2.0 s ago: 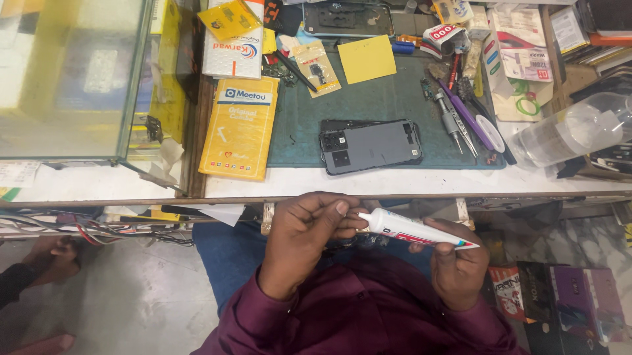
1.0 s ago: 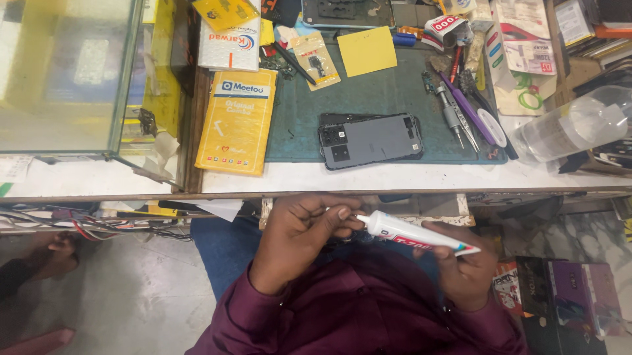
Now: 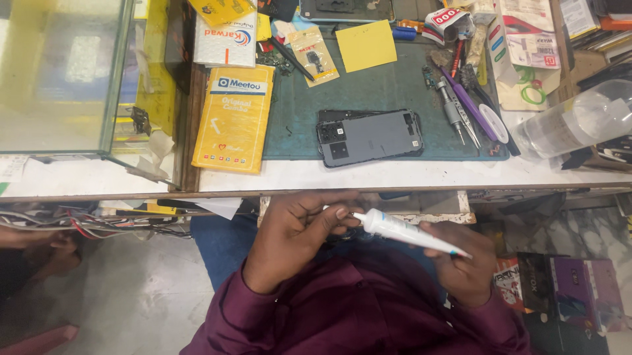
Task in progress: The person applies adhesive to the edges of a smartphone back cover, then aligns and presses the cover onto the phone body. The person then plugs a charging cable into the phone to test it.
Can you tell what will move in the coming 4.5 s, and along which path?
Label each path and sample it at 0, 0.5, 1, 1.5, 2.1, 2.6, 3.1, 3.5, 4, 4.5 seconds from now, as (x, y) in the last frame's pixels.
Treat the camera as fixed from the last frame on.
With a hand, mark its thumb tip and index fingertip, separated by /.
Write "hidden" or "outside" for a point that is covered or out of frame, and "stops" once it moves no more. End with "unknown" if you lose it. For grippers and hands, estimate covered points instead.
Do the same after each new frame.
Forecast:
white T-7000 glue tube: (409, 234) (413, 208) (371, 221) (363, 229) (370, 239) (371, 241) (370, 239) stops
small white glue cap: (327, 208) (343, 211) (367, 240) (435, 229) (427, 205) (422, 208) (422, 208) (421, 209) (422, 209) (417, 213)
left hand: (341, 209)/(357, 193) (333, 196)/(350, 205) (357, 219)/(375, 241) (375, 243)/(362, 242) (384, 257)/(383, 208) (384, 257)/(388, 209) (383, 256)/(388, 207) (384, 257)/(388, 208) (382, 256)/(388, 209) (376, 257)/(382, 213)
right hand: (422, 243)/(423, 222) (421, 232)/(415, 211) (371, 258)/(392, 230) (435, 233)/(443, 216) (432, 209)/(423, 198) (429, 210)/(417, 200) (428, 209)/(417, 200) (428, 211)/(417, 202) (426, 211)/(417, 201) (419, 216)/(406, 203)

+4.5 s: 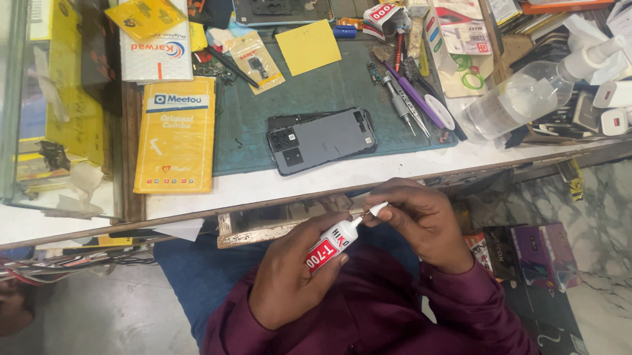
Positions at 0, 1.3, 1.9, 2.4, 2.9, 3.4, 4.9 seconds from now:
white T-7000 glue tube: (329, 247) (335, 255) (407, 81) (397, 73) (386, 64) (376, 56) (376, 56)
small white glue cap: (378, 209) (365, 237) hidden hidden hidden (410, 81) (410, 81)
phone back cover: (322, 141) (322, 141) (322, 141) (322, 141) (322, 141) (325, 142) (369, 228)
left hand: (343, 260)/(344, 215) (344, 271)/(341, 208) outside unknown
right hand: (381, 212)/(368, 201) (367, 236)/(371, 233) (458, 100)/(462, 112) unknown

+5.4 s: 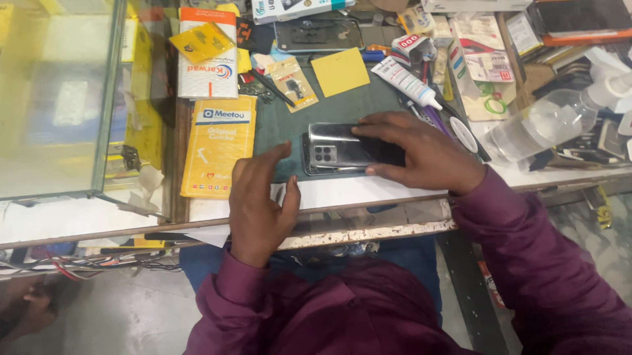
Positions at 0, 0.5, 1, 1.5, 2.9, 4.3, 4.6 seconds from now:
phone back cover: (359, 146) (354, 151) (354, 152) (352, 153) (355, 153) (370, 196) (382, 215)
black smartphone: (355, 154) (355, 154) (355, 154) (351, 155) (357, 155) (375, 201) (388, 221)
left hand: (293, 178)/(287, 142) (297, 187)/(298, 148) (300, 191)/(305, 156) (310, 183)/(305, 159) (324, 170)/(313, 116) (325, 211)/(326, 201) (342, 225)/(345, 212)
right hand: (371, 173)/(357, 128) (366, 178)/(351, 138) (366, 180)/(349, 140) (370, 173)/(351, 141) (389, 168)/(394, 108) (426, 209)/(424, 189) (424, 222)/(416, 209)

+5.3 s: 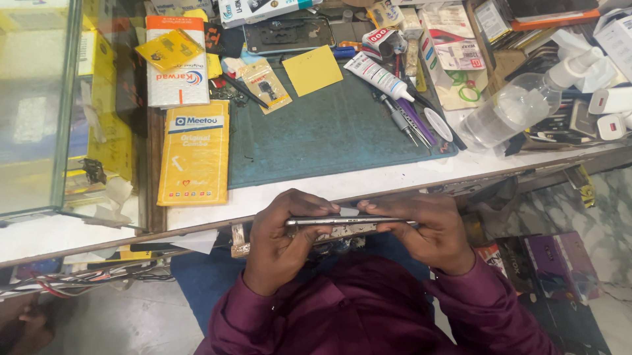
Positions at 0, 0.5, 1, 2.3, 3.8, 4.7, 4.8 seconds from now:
black smartphone: (351, 221) (345, 221) (347, 229) (355, 227) (351, 204) (339, 257) (341, 257)
left hand: (322, 221)/(323, 212) (316, 222)/(320, 212) (325, 229)/(327, 220) (311, 227)/(323, 215) (314, 195)/(298, 173) (345, 231)/(345, 224) (346, 232)/(346, 227)
right hand: (377, 225)/(369, 206) (372, 233)/(363, 209) (375, 242)/(367, 216) (382, 242)/(367, 213) (381, 226)/(373, 201) (373, 253)/(319, 257) (373, 254)/(322, 256)

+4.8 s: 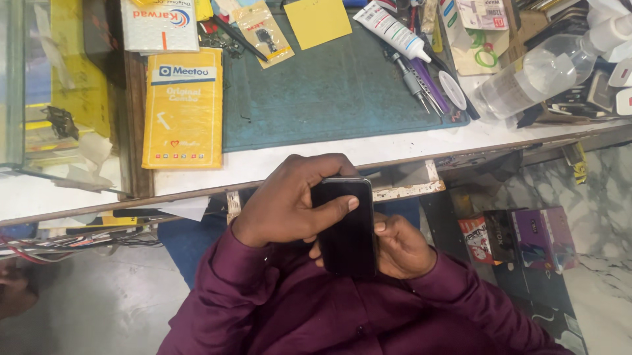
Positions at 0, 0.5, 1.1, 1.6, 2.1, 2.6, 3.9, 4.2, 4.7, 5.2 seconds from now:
black smartphone: (345, 228) (350, 220) (353, 208) (348, 198) (343, 191) (353, 233) (376, 124) (375, 128) (372, 132) (375, 124)
blue charging cable: hidden hidden hidden hidden hidden hidden (33, 261) (33, 261) (81, 246) (110, 262)
left hand: (353, 202)/(353, 197) (359, 189)/(360, 175) (339, 163)/(354, 142) (325, 174)/(330, 143) (308, 166)/(311, 137) (337, 267)/(356, 179) (59, 241)/(44, 248) (77, 232)/(63, 248) (88, 224)/(91, 232) (103, 246)/(122, 246)
right hand: (377, 225)/(322, 226) (379, 210)/(324, 211) (384, 193)/(327, 200) (371, 225)/(345, 200) (381, 209)/(360, 187) (372, 229)/(356, 219) (383, 154)/(370, 135) (381, 158)/(368, 134) (381, 161)/(367, 142) (381, 151)/(370, 132)

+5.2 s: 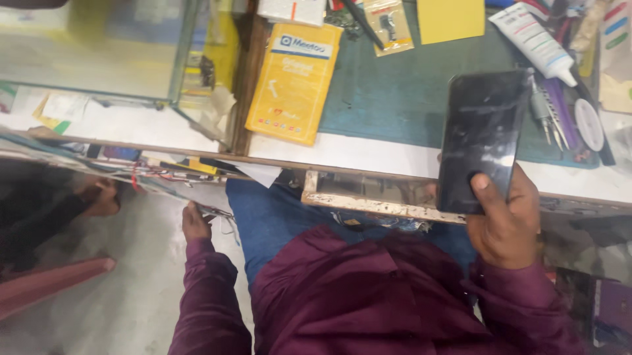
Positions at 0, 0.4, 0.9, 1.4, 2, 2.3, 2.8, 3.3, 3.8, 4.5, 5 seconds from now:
black smartphone: (482, 141) (489, 122) (435, 141) (422, 144) (407, 142) (447, 125) (449, 205) (380, 183) (371, 181) (407, 156) (399, 163)
blue charging cable: (188, 200) (175, 199) (183, 218) (200, 225) (215, 214) (212, 208) (223, 205) (182, 224) (216, 227) (223, 256) (279, 246)
left hand: (183, 184)/(196, 188) (175, 184)/(188, 206) (196, 203)/(197, 201) (204, 217)/(203, 214) (225, 211)/(220, 200) (229, 203)/(211, 196) (228, 198)/(233, 197) (177, 196)/(175, 194) (229, 229)/(230, 211) (241, 241)/(233, 225) (323, 227)/(331, 206)
right hand: (481, 172)/(471, 148) (461, 195)/(446, 169) (441, 180)/(425, 151) (427, 175)/(414, 153) (427, 184)/(404, 154) (456, 161)/(437, 135) (465, 235)/(430, 191) (405, 219)/(378, 187) (392, 213)/(368, 186) (393, 186)/(391, 159) (399, 168)/(390, 152)

